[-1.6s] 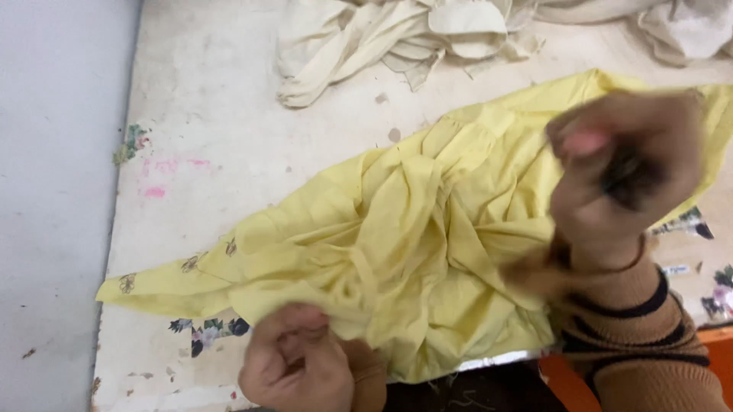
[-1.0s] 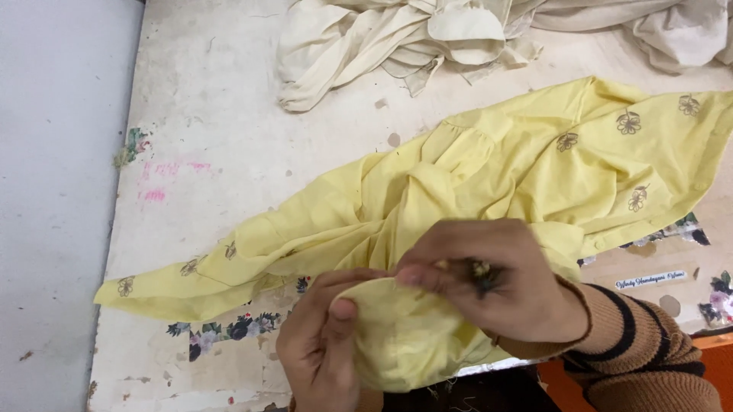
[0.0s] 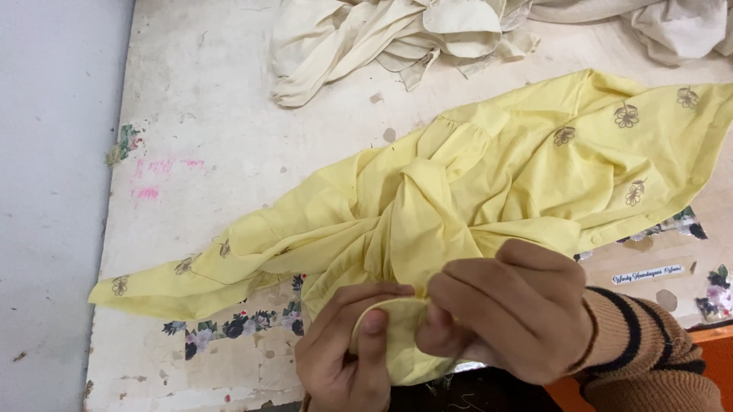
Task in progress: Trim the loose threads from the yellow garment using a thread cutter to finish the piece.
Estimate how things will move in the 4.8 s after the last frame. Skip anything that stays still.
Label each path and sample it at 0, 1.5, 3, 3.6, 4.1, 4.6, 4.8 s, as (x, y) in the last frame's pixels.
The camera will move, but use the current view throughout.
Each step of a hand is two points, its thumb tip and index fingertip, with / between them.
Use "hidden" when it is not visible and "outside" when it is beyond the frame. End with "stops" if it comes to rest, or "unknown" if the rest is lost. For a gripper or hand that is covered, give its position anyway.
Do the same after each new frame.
yellow embroidered garment: (435, 223) (427, 222) (436, 223) (437, 224) (429, 228) (419, 227) (417, 226)
thread cutter: hidden (465, 333) (503, 346) (503, 343) (520, 317) (469, 286) (451, 302)
left hand: (372, 311)/(400, 303) (358, 305)/(385, 286) (369, 296)/(353, 345) (399, 308)/(380, 345) (326, 300)/(330, 336) (313, 305)/(309, 258) (331, 311)/(331, 272)
right hand: (437, 299)/(458, 299) (425, 321)/(418, 281) (429, 291)/(414, 273) (445, 311)/(439, 319) (440, 319)/(442, 304) (421, 293)/(424, 247) (421, 337)/(408, 272)

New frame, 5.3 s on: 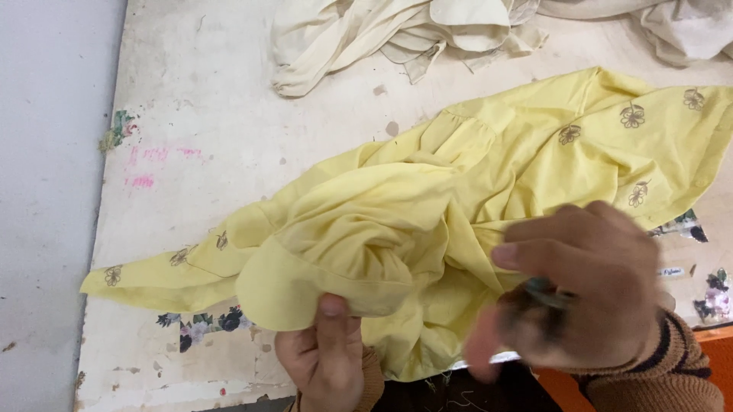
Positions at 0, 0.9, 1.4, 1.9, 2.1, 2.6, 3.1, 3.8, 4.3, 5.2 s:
thread cutter: (544, 300) (487, 304) (520, 340) (438, 294) (446, 295) (491, 396) (451, 281) (511, 259) (567, 315) (452, 266)
left hand: (333, 301)/(314, 258) (400, 313)/(354, 284) (394, 321)/(314, 281) (366, 326)/(268, 292) (372, 327)/(273, 293) (396, 325)/(298, 323) (365, 325)/(282, 310) (389, 369)/(369, 306) (361, 321)/(379, 324) (360, 327)/(388, 322)
right hand: (490, 304)/(496, 272) (418, 309)/(421, 288) (475, 317)/(455, 332) (442, 288)/(427, 282) (449, 271)/(437, 282) (437, 339)/(436, 320) (449, 338)/(438, 295) (471, 259)/(439, 273) (470, 276)/(476, 276) (463, 246)/(443, 259)

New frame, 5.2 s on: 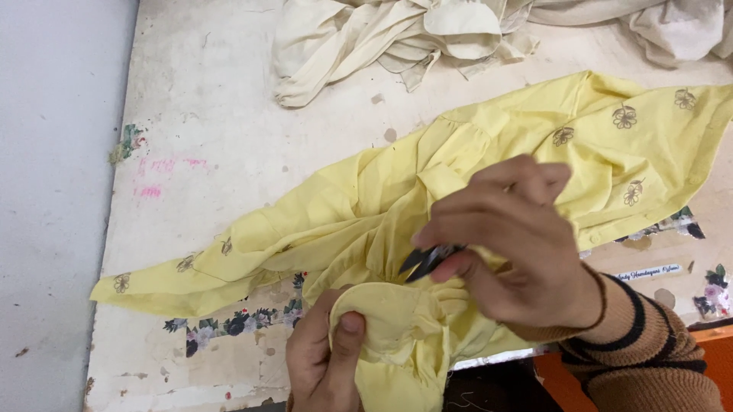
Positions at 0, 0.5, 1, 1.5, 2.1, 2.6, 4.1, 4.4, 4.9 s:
thread cutter: (435, 256) (485, 285) (501, 346) (429, 293) (431, 295) (446, 264) (471, 301) (474, 298) (414, 270)
left hand: (350, 315)/(380, 314) (350, 310)/(377, 311) (365, 303)/(382, 314) (346, 306)/(376, 317) (347, 303)/(378, 314) (368, 357)/(369, 332) (351, 289)/(368, 283) (335, 279)/(355, 298) (265, 283)/(274, 269)
right hand: (446, 238)/(427, 250) (415, 306)/(406, 258) (413, 312)/(412, 296) (436, 300)/(413, 263) (441, 273)/(419, 270) (447, 286)/(413, 234) (383, 310)/(403, 265) (420, 285)/(415, 311) (389, 280)/(387, 263)

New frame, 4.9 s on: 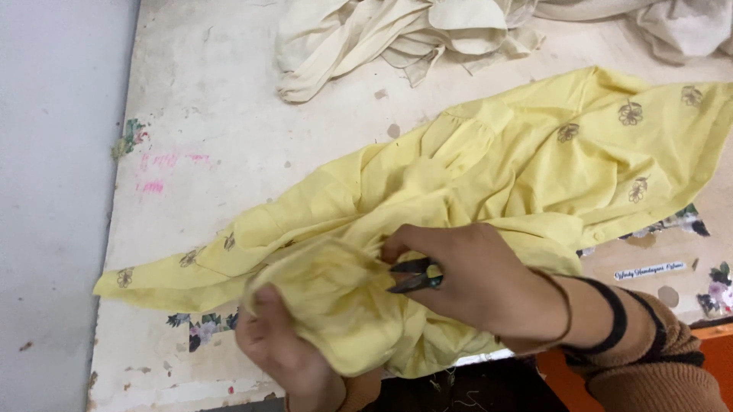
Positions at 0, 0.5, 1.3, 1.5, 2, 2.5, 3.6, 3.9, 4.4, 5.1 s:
yellow embroidered garment: (433, 215) (404, 228) (423, 214) (425, 215) (434, 213) (441, 218) (427, 227) (429, 226) (430, 218) (438, 221)
thread cutter: (419, 275) (467, 305) (415, 279) (421, 281) (431, 284) (488, 334) (536, 338) (464, 311) (462, 325) (506, 337)
left hand: (270, 287)/(278, 272) (371, 304)/(377, 294) (381, 319)/(386, 303) (386, 319)/(388, 309) (392, 323)/(395, 310) (410, 316)/(405, 310) (405, 315)/(393, 313) (397, 321)/(391, 314) (381, 313)/(383, 309) (391, 312)/(393, 308)
right hand: (395, 285)/(392, 267) (414, 296)/(403, 279) (423, 268)/(401, 265) (426, 269)/(409, 275) (426, 276)/(424, 282) (423, 316)/(427, 306) (469, 345)/(461, 324) (429, 319)/(404, 292) (428, 359)/(413, 281) (461, 362)/(449, 299)

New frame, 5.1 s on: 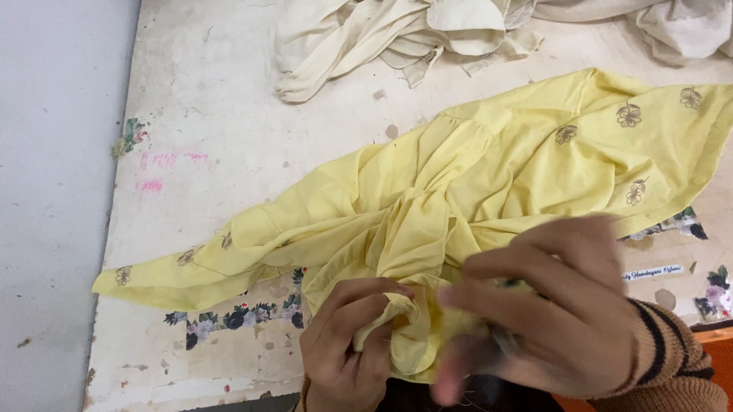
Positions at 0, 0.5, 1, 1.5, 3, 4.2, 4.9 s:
yellow embroidered garment: (433, 220) (430, 217) (421, 218) (411, 226) (401, 261) (469, 271) (473, 172)
thread cutter: (498, 338) (509, 360) (469, 345) (506, 295) (439, 410) (441, 397) (459, 235)
left hand: (385, 311)/(387, 307) (385, 303)/(390, 302) (371, 298)/(382, 298) (374, 310)/(387, 300) (328, 327)/(333, 325) (334, 288)/(351, 257) (376, 265)/(347, 208)
right hand: (453, 363)/(442, 299) (417, 342)/(430, 315) (468, 384)/(434, 302) (433, 313)/(430, 318) (393, 380)/(385, 358) (412, 371)/(395, 363) (387, 245)/(387, 225)

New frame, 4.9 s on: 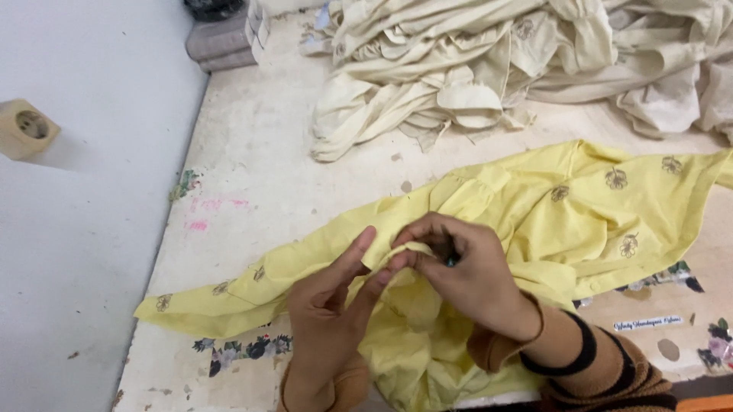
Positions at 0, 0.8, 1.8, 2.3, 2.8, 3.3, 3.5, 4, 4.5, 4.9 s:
yellow embroidered garment: (458, 208) (484, 257) (462, 269) (423, 258) (442, 276) (441, 258) (403, 218) (397, 266) (381, 268) (376, 277)
thread cutter: (449, 254) (409, 276) (425, 286) (455, 336) (492, 237) (452, 283) (437, 299) (404, 338) (435, 317) (444, 364)
left hand: (387, 275)/(368, 232) (370, 277)/(351, 264) (317, 309)/(348, 297) (317, 301)/(321, 345) (201, 295)/(160, 289) (188, 293)/(167, 267) (168, 248)/(179, 219) (322, 334)/(341, 346) (307, 308)/(322, 279) (366, 329)/(362, 300)
right hand: (396, 261)/(396, 244) (397, 274)/(379, 258) (392, 287)/(386, 263) (397, 309)/(392, 297) (453, 253)/(449, 227) (732, 200)/(679, 157) (670, 265)/(719, 193) (392, 335)/(388, 317) (414, 300)/(416, 286) (395, 358)/(404, 339)

